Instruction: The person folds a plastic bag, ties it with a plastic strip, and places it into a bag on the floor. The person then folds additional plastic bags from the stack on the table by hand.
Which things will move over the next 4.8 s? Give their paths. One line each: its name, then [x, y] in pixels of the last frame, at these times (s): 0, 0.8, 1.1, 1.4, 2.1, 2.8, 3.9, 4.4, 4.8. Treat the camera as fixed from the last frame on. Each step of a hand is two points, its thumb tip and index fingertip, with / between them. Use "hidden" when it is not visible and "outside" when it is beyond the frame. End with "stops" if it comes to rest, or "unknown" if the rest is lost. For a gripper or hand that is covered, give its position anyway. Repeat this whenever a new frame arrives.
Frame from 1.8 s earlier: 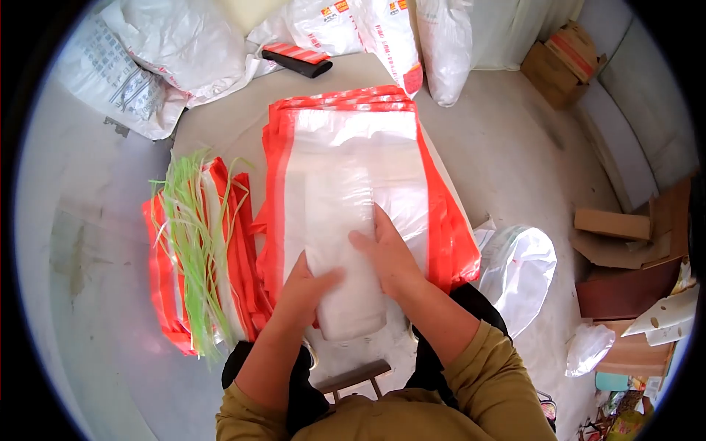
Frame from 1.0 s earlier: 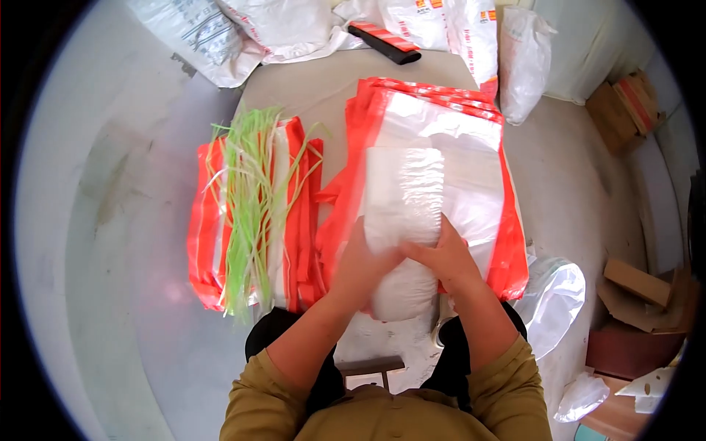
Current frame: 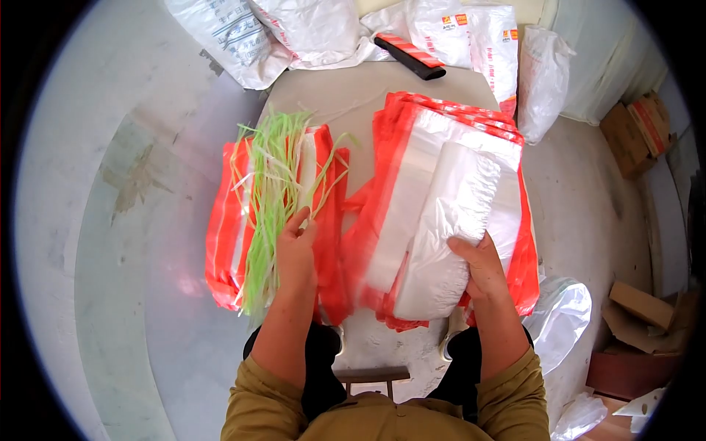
folded bundle of white plastic bags: [450, 232] [417, 247] [414, 239] [419, 241] [426, 239] [424, 240] stops
thin white plastic strip: [304, 209] [366, 237] [453, 247] [453, 247] [404, 228] [396, 239] [405, 238] [405, 237] [410, 234]
left hand: [312, 220]/[308, 210] [408, 260]/[411, 242] [405, 236]/[405, 220] [414, 235]/[411, 224] [400, 241]/[392, 224] [405, 250]/[411, 232] [411, 249]/[412, 242] [408, 242]/[409, 240] [403, 236]/[409, 241]
right hand: [448, 241]/[451, 211] [423, 262]/[422, 236] [467, 258]/[466, 255] [468, 255]/[468, 253] [418, 254]/[411, 240] [404, 258]/[402, 240] [416, 241]/[424, 201] [427, 250]/[422, 224] [423, 246]/[416, 233]

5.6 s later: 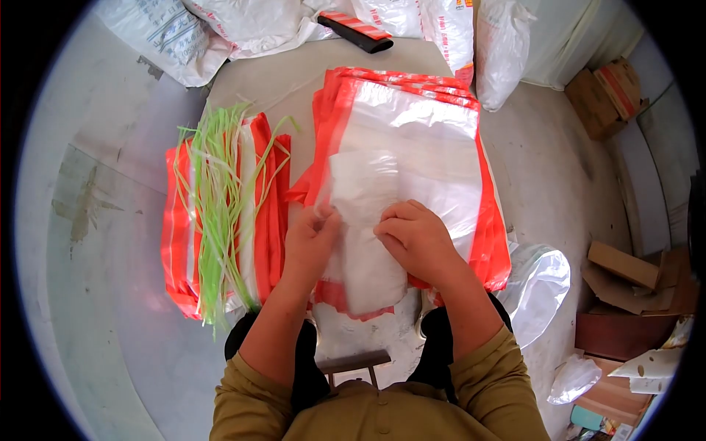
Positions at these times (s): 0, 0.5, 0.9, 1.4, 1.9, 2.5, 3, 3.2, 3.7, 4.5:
folded bundle of white plastic bags: [367, 232] [371, 228] [379, 227] [382, 225] [379, 230] [379, 230] [378, 231] [378, 230] [377, 230] [384, 233]
thin white plastic strip: [357, 226] [365, 221] [369, 217] [363, 221] [381, 216] [375, 218] [373, 218] [373, 219] [372, 222] [379, 229]
left hand: [335, 216]/[338, 217] [343, 201]/[347, 202] [349, 201]/[355, 203] [375, 235]/[377, 231] [371, 223]/[372, 215] [370, 226]/[371, 218] [368, 224]/[369, 216] [368, 222]/[369, 216] [361, 219]/[361, 216] [358, 240]/[344, 207]
right hand: [385, 236]/[382, 234] [397, 235]/[394, 230] [386, 225]/[386, 220] [386, 228]/[379, 218] [384, 227]/[383, 218] [384, 224]/[380, 212] [382, 226]/[377, 214] [381, 229]/[377, 218] [386, 238]/[384, 232] [400, 234]/[403, 196]

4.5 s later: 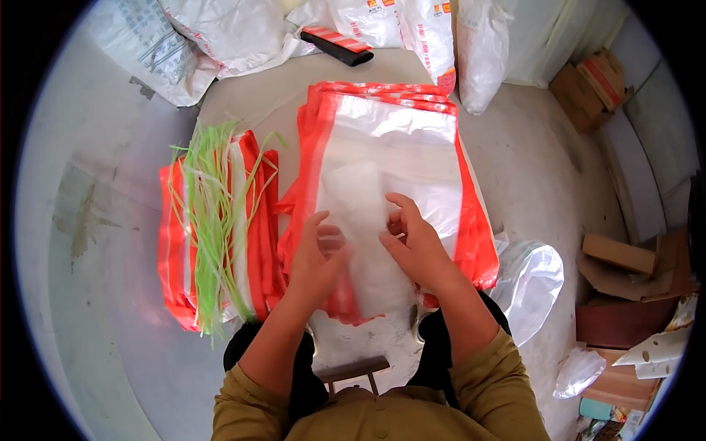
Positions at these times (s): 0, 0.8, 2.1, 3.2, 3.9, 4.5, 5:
folded bundle of white plastic bags: [367, 238] [364, 243] [390, 243] [380, 225] [526, 196] [533, 303] [502, 286]
thin white plastic strip: [363, 235] [363, 245] [388, 243] [380, 225] [533, 196] hidden hidden
left hand: [344, 247]/[329, 216] [361, 260]/[355, 230] [371, 282]/[370, 247] [368, 267]/[362, 231] [376, 271]/[384, 250] [351, 255]/[355, 214] [339, 253]/[352, 213]
right hand: [383, 238]/[384, 202] [379, 214]/[377, 203] [415, 188]/[408, 178] [425, 200]/[412, 189] [540, 201]/[541, 180] [532, 303]/[540, 299] [500, 293]/[501, 291]

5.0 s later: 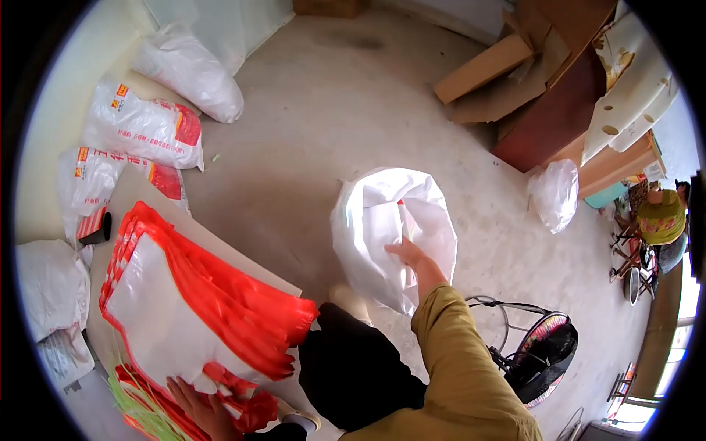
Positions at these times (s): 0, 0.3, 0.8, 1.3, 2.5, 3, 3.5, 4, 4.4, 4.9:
folded bundle of white plastic bags: [383, 237] [370, 243] [370, 241] [365, 239] hidden hidden hidden hidden hidden hidden
flat translucent white plastic bag: [160, 318] [160, 318] [160, 318] [160, 318] [160, 318] [160, 318] [160, 318] [161, 330] [158, 332] [156, 326]
right hand: [385, 248]/[389, 239] [375, 261]/[379, 248] [367, 257]/[380, 241] [374, 264]/[369, 240] [232, 267]/[217, 256] [182, 364]/[161, 357] [212, 379]/[197, 382] [194, 377]/[181, 373] [194, 373]/[181, 372] [177, 370]/[169, 367]

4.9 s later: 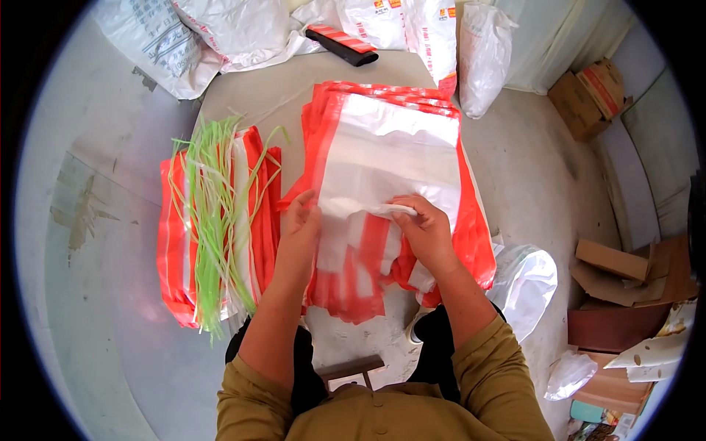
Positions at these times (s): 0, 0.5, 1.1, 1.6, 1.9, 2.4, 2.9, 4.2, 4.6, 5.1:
flat translucent white plastic bag: [389, 168] [392, 173] [389, 188] [389, 188] [389, 188] [390, 184] [389, 188] [389, 191] stops
left hand: [318, 208]/[315, 195] [320, 237]/[311, 201] [327, 251]/[335, 234] [357, 226]/[368, 219] [358, 243]/[374, 231] [374, 262]/[380, 247] [376, 247]/[368, 242] [367, 267]/[377, 259] stops
right hand: [396, 215]/[390, 205] [399, 250]/[389, 241] [392, 269]/[388, 260] [394, 274]/[389, 266] [396, 276]/[392, 269] [392, 264]/[390, 257] [465, 224]/[468, 204] [439, 251]/[434, 231] [450, 250]/[447, 239] [468, 233]/[461, 230]

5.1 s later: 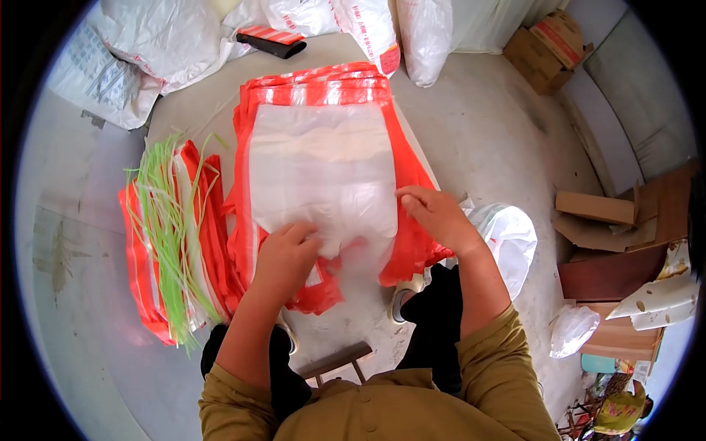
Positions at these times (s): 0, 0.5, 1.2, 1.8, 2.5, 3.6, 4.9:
left hand: [309, 251]/[316, 243] [309, 252]/[316, 242] [305, 240]/[303, 230] [309, 252]/[315, 243] [310, 255]/[316, 249] [316, 253]/[316, 242] [307, 240]/[316, 219]
right hand: [405, 200]/[401, 198] [405, 210]/[395, 221] [388, 209]/[395, 175] [384, 249]/[369, 246] [359, 231]/[338, 219] [337, 229]/[330, 213] [344, 240]/[331, 225]

